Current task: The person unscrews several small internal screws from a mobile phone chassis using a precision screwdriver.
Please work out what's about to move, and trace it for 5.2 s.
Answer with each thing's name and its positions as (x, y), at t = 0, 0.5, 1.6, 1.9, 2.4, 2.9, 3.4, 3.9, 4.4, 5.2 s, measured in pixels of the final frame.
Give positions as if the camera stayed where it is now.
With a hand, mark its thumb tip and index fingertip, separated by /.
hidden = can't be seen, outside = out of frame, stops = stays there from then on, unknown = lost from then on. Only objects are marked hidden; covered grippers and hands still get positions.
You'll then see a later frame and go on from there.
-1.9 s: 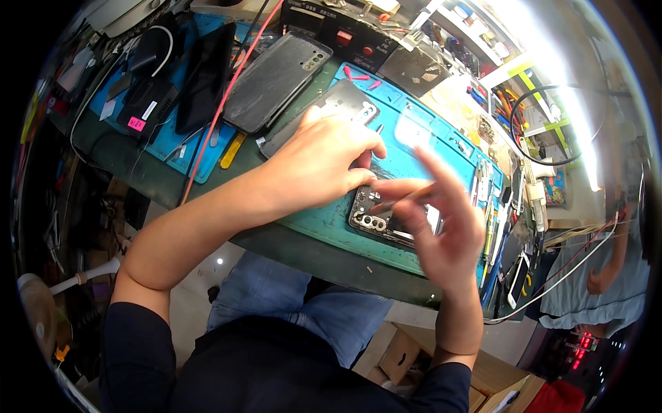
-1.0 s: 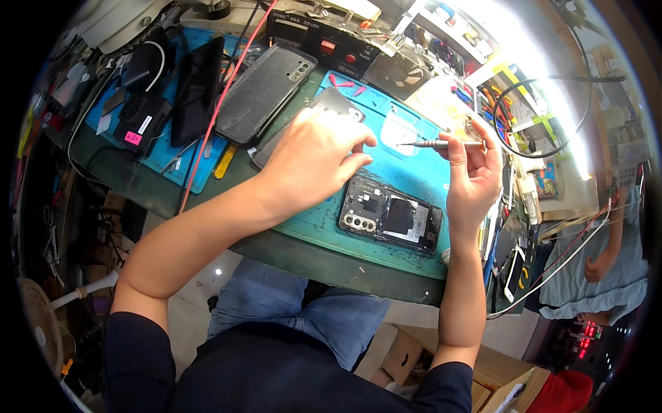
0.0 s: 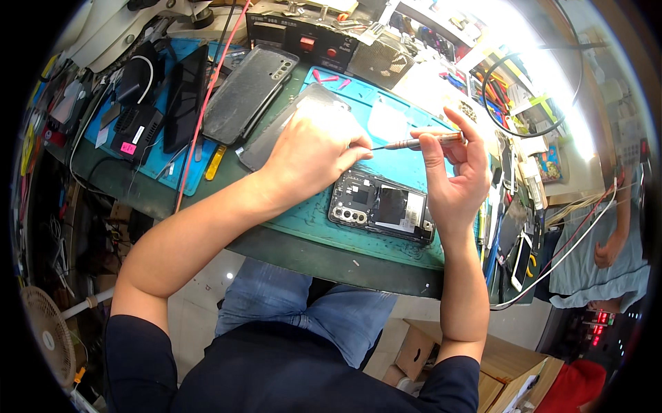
precision screwdriver: (419, 142) (418, 147) (405, 158) (402, 157) (403, 156) (403, 154) (434, 142) (428, 145) (410, 163) (380, 189)
left hand: (365, 157)/(360, 147) (367, 157)/(359, 149) (356, 150)/(357, 140) (361, 154)/(359, 147) (362, 135)/(360, 128) (359, 135)/(371, 124) (372, 159)/(383, 137) (372, 158)/(382, 139) (348, 173)/(364, 156) (325, 207)/(352, 192)
right hand: (421, 137)/(443, 107) (413, 147)/(436, 104) (402, 157)/(410, 110) (389, 158)/(407, 109) (393, 157)/(404, 105) (398, 151)/(401, 105) (440, 136)/(465, 98) (432, 139)/(458, 98) (409, 159)/(431, 112) (378, 189)/(369, 154)

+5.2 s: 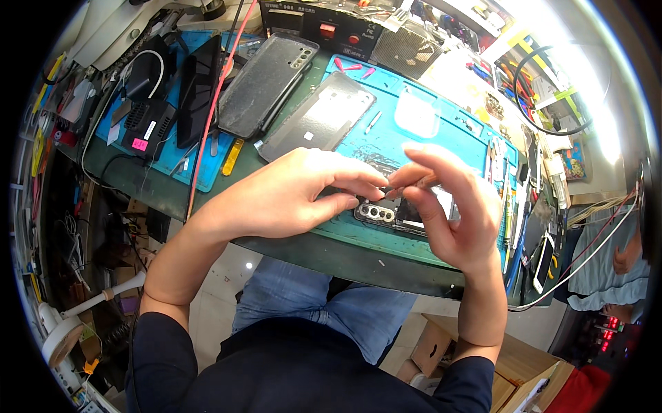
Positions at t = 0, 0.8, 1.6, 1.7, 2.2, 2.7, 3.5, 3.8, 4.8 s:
precision screwdriver: (411, 187) (415, 183) (413, 183) (413, 180) (483, 122) (465, 117) (458, 140) (454, 142) (471, 136)
left hand: (350, 204)/(379, 188) (352, 162)/(370, 146) (355, 159)/(371, 144) (354, 158)/(369, 144) (358, 146)/(370, 133) (389, 114)/(395, 100) (397, 143)/(394, 136) (395, 154)/(399, 142) (406, 139)/(400, 132)
right hand: (408, 187)/(400, 149) (404, 185)/(414, 133) (406, 181)/(407, 126) (406, 180)/(406, 125) (492, 119)/(512, 92) (471, 114)/(486, 96) (464, 127)/(478, 101) (460, 129)/(473, 100) (484, 133)/(500, 100)

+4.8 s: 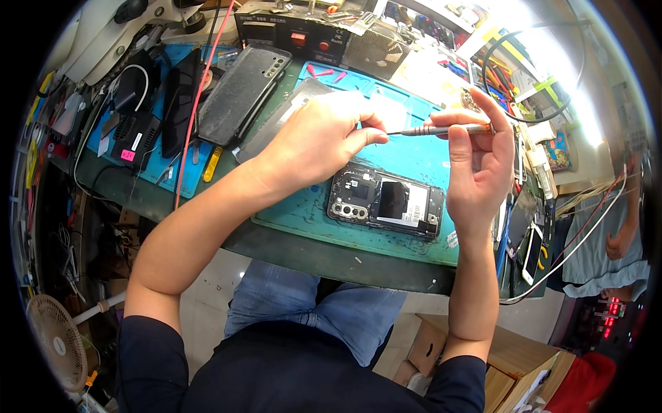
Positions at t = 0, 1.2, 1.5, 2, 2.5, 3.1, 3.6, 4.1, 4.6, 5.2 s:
precision screwdriver: (440, 130) (404, 182) (404, 186) (402, 183) (400, 183) (405, 179) (436, 136) (433, 140) (394, 156) (374, 169)
left hand: (377, 138)/(371, 132) (366, 204)/(367, 198) (362, 180)/(368, 170) (360, 142)/(357, 136) (352, 145)/(350, 137) (356, 123)/(354, 115) (371, 148)/(383, 127) (374, 152)/(389, 131) (330, 173)/(346, 156) (316, 190)/(338, 164)
right hand: (452, 125)/(468, 92) (396, 183)/(389, 140) (398, 193)/(390, 152) (388, 186)/(386, 128) (390, 189)/(388, 126) (396, 184)/(391, 125) (438, 130)/(467, 78) (430, 137)/(453, 85) (390, 154)/(402, 105) (369, 172)/(364, 125)

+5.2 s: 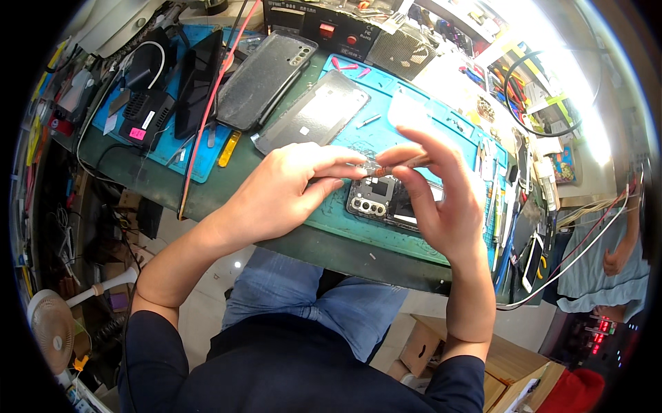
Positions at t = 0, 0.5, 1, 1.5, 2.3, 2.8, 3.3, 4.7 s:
precision screwdriver: (399, 166) (395, 164) (395, 157) (392, 159) (389, 158) (394, 158) (396, 158) (446, 139)
left hand: (335, 183)/(359, 158) (337, 180)/(360, 155) (334, 161)/(354, 137) (333, 171)/(357, 147) (334, 171)/(355, 147) (334, 170)/(356, 148) (334, 168)/(355, 147) (391, 155)/(377, 142)
right hand: (393, 169)/(395, 122) (386, 166)/(391, 107) (394, 158)/(398, 98) (384, 161)/(396, 96) (383, 161)/(390, 102) (383, 161)/(395, 98) (398, 151)/(411, 92) (448, 134)/(480, 94)

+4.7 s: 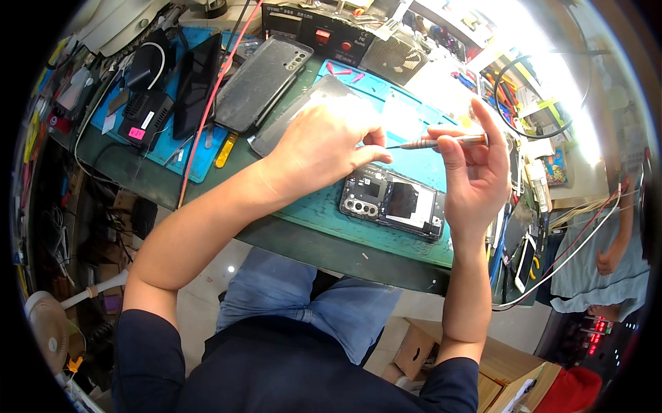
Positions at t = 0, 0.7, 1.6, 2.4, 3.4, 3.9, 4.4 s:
precision screwdriver: (437, 142) (428, 145) (410, 152) (386, 155) (381, 145) (379, 149) (423, 128)
left hand: (384, 158)/(371, 145) (373, 156)/(360, 143) (362, 171)/(347, 159) (342, 171)/(352, 162) (335, 166)/(348, 161) (328, 170)/(341, 166) (327, 167)/(344, 163)
right hand: (439, 137)/(470, 98) (433, 146)/(461, 91) (402, 151)/(433, 99) (381, 156)/(385, 110) (379, 146)/(383, 93) (375, 151)/(376, 94) (424, 125)/(443, 84)

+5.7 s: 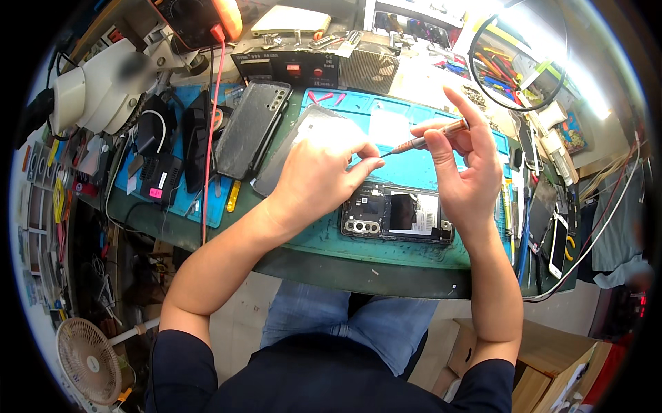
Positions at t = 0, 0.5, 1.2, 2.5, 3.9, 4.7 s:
precision screwdriver: (424, 140) (416, 145) (399, 217) (425, 200) (392, 214) (388, 216)
left hand: (377, 164)/(369, 158) (368, 165)/(361, 160) (353, 238)/(374, 228) (365, 238)/(364, 222) (338, 222)/(364, 191) (336, 219)/(360, 191)
right hand: (425, 131)/(442, 88) (420, 143)/(429, 92) (391, 215)/(385, 171) (423, 199)/(446, 131) (389, 215)/(371, 168) (377, 227)/(367, 171)

